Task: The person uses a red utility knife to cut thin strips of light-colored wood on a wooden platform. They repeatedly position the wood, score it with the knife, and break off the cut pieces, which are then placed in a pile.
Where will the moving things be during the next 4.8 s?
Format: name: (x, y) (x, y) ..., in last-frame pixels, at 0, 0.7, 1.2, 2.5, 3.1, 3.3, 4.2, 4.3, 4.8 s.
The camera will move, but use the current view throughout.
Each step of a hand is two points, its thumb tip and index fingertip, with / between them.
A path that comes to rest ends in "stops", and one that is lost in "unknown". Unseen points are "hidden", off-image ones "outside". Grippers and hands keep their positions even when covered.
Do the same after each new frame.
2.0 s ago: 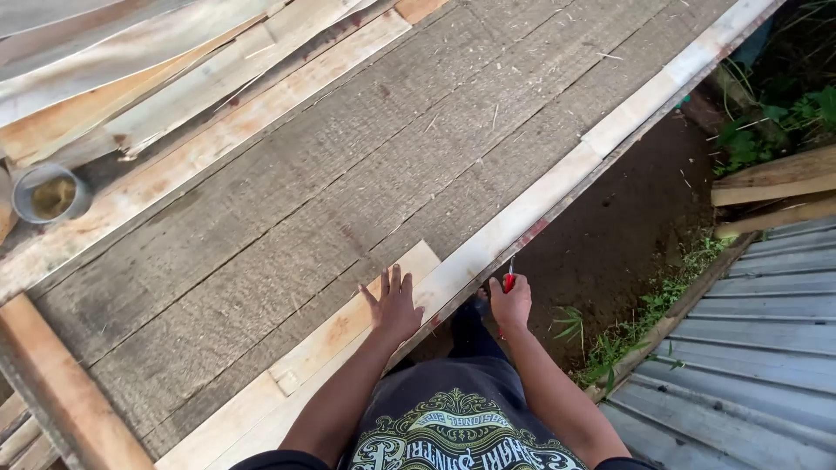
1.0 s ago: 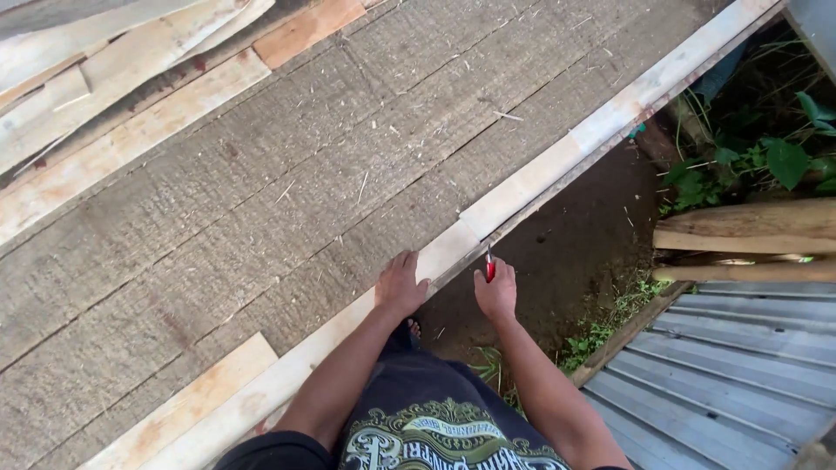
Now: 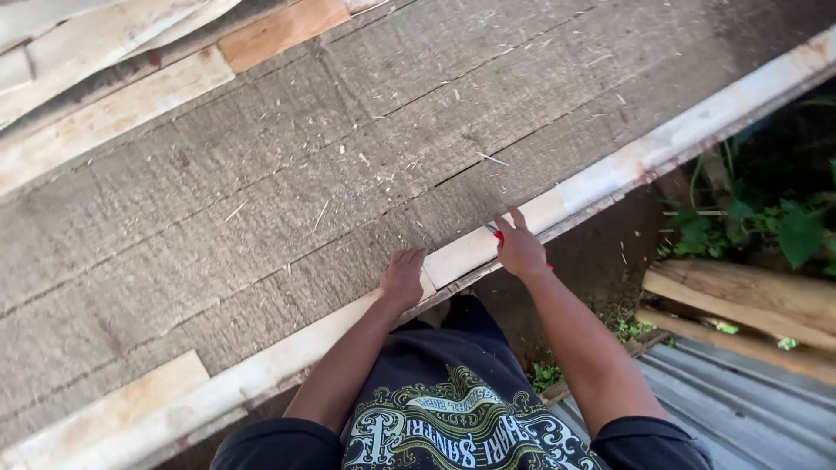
red utility knife: (499, 236) (503, 236) (507, 236) (472, 276) (435, 285) (436, 283) (436, 281) (437, 281) (445, 293)
left hand: (418, 275)/(424, 251) (421, 281)/(420, 255) (427, 290)/(417, 263) (428, 291)/(424, 253) (420, 295)/(426, 254) (417, 293)/(428, 256) (423, 299)/(435, 259) stops
right hand: (501, 241)/(495, 217) (509, 242)/(497, 217) (512, 241)/(501, 218) (452, 268)/(466, 267) (432, 294)/(439, 289) (434, 295)/(440, 289) (440, 297)/(442, 292) (439, 296)/(442, 292) (448, 302)/(449, 305)

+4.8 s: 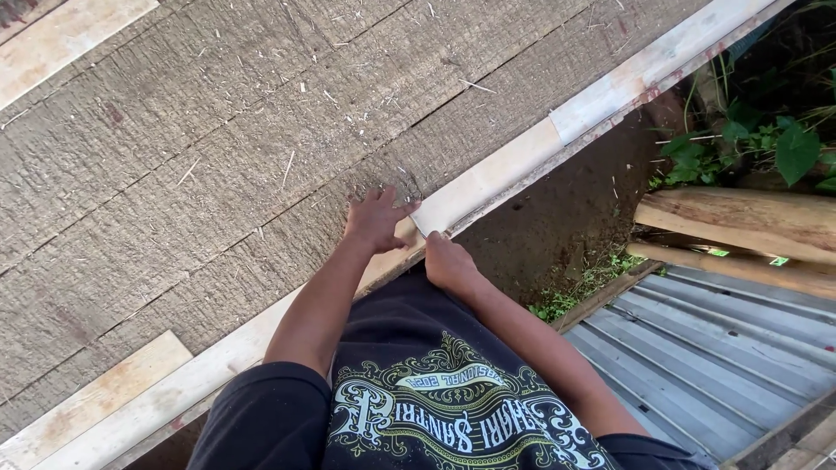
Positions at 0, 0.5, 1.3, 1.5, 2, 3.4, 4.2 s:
red utility knife: (430, 240) (436, 246) (463, 257) (468, 253) (458, 251) (430, 230) (430, 235)
short pale wood strip: (487, 179) (487, 179) (487, 179) (487, 179) (485, 176) (272, 165) (278, 182)
left hand: (407, 247)/(414, 207) (408, 249)/(415, 208) (411, 248)/(415, 205) (412, 247)/(414, 201) (408, 207)/(413, 205) (362, 192)/(357, 195) (354, 190)/(353, 154)
right hand: (434, 250)/(435, 252) (442, 251)/(444, 250) (449, 257)/(449, 250) (452, 248)/(452, 238) (444, 245)/(447, 238) (417, 226)/(420, 226) (415, 228)/(419, 230)

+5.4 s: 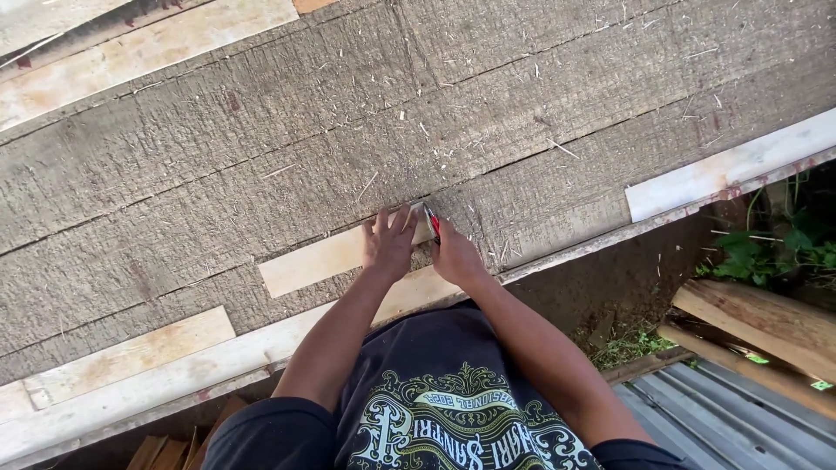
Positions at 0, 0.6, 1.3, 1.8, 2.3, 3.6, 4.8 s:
red utility knife: (435, 227) (433, 223) (434, 226) (436, 232) (437, 235) (449, 258) (432, 221)
right hand: (430, 245)/(437, 226) (427, 238)/(437, 230) (428, 244)/(440, 238) (434, 249)/(442, 242) (433, 254)/(443, 248) (452, 273)/(459, 257) (427, 237)/(436, 230)

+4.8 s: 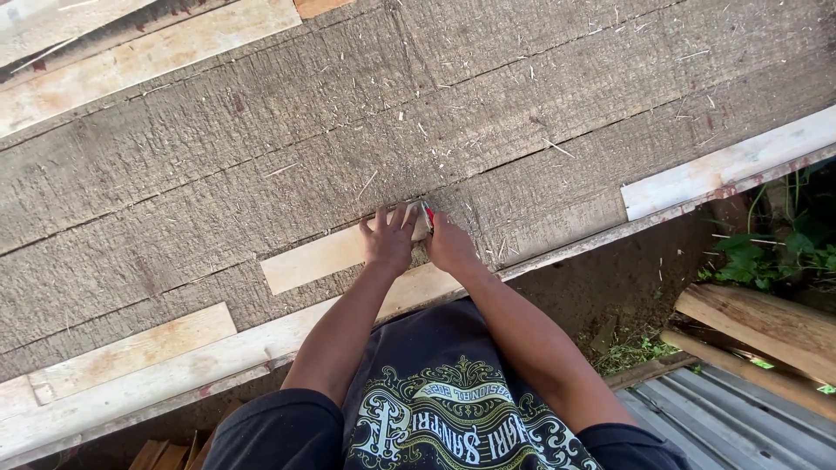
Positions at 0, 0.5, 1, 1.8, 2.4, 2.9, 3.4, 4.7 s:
red utility knife: (431, 219) (436, 222) (434, 223) (435, 225) (435, 230) (437, 235) (438, 239) (455, 240)
short pale wood strip: (346, 249) (346, 248) (346, 249) (347, 250) (345, 249) (346, 249) (345, 249) (330, 261)
left hand: (412, 244)/(413, 211) (413, 244)/(412, 212) (414, 245)/(414, 213) (415, 246)/(413, 214) (415, 245)/(412, 214) (414, 245)/(412, 214) (415, 245)/(412, 214) (396, 251)/(394, 215)
right hand: (427, 235)/(435, 228) (434, 241)/(443, 234) (429, 238)/(440, 233) (429, 241)/(440, 236) (434, 245)/(442, 241) (437, 250)/(444, 247) (436, 255)/(445, 250) (447, 256)/(461, 248)

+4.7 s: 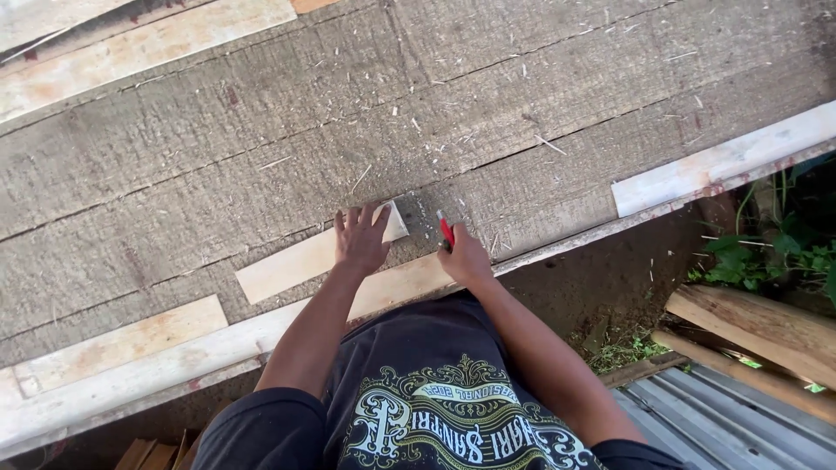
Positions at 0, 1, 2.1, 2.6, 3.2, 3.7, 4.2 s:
red utility knife: (447, 234) (430, 178) (461, 197) (558, 192) (632, 197) stops
short pale wood strip: (321, 253) (323, 252) (359, 230) (451, 219) (536, 224) stops
left hand: (388, 244)/(386, 209) (392, 250)/(391, 214) (292, 244)/(267, 240) (366, 222)/(375, 236) (444, 227)/(443, 241) (441, 233)/(441, 239) (471, 240)/(458, 238)
right hand: (439, 250)/(452, 242) (408, 183)/(422, 176) (444, 203)/(451, 196) (537, 196)/(549, 190) (618, 202)/(623, 196) (618, 207)/(624, 203) (619, 207)/(623, 205)

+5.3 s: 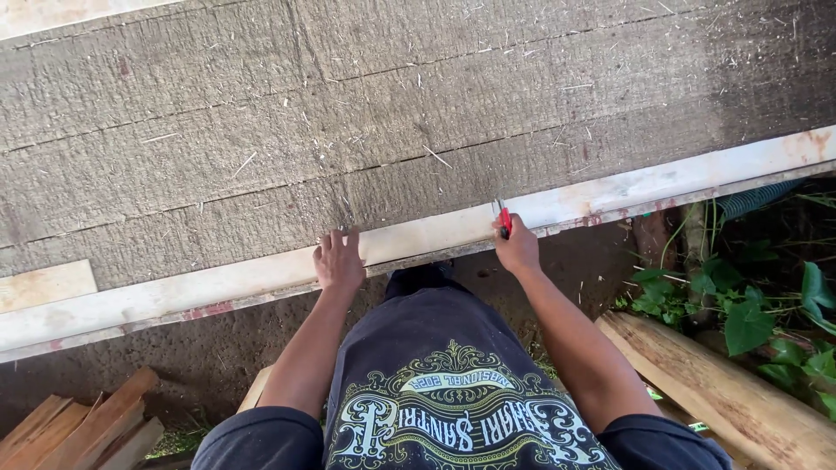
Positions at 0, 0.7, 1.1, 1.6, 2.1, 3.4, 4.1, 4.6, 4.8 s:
red utility knife: (506, 222) (514, 209) (505, 202) (499, 208) (502, 213) (486, 214) stops
left hand: (362, 262)/(352, 230) (453, 270)/(456, 233) (456, 272)/(454, 236) (452, 270)/(450, 235) (480, 262)/(469, 232) (334, 251)/(341, 231) (342, 263)/(343, 236) stops
right hand: (496, 233)/(498, 224) (497, 221)/(508, 216) (492, 220)/(505, 212) (498, 227)/(504, 213) (500, 233)/(503, 217) (485, 223)/(483, 200) stops

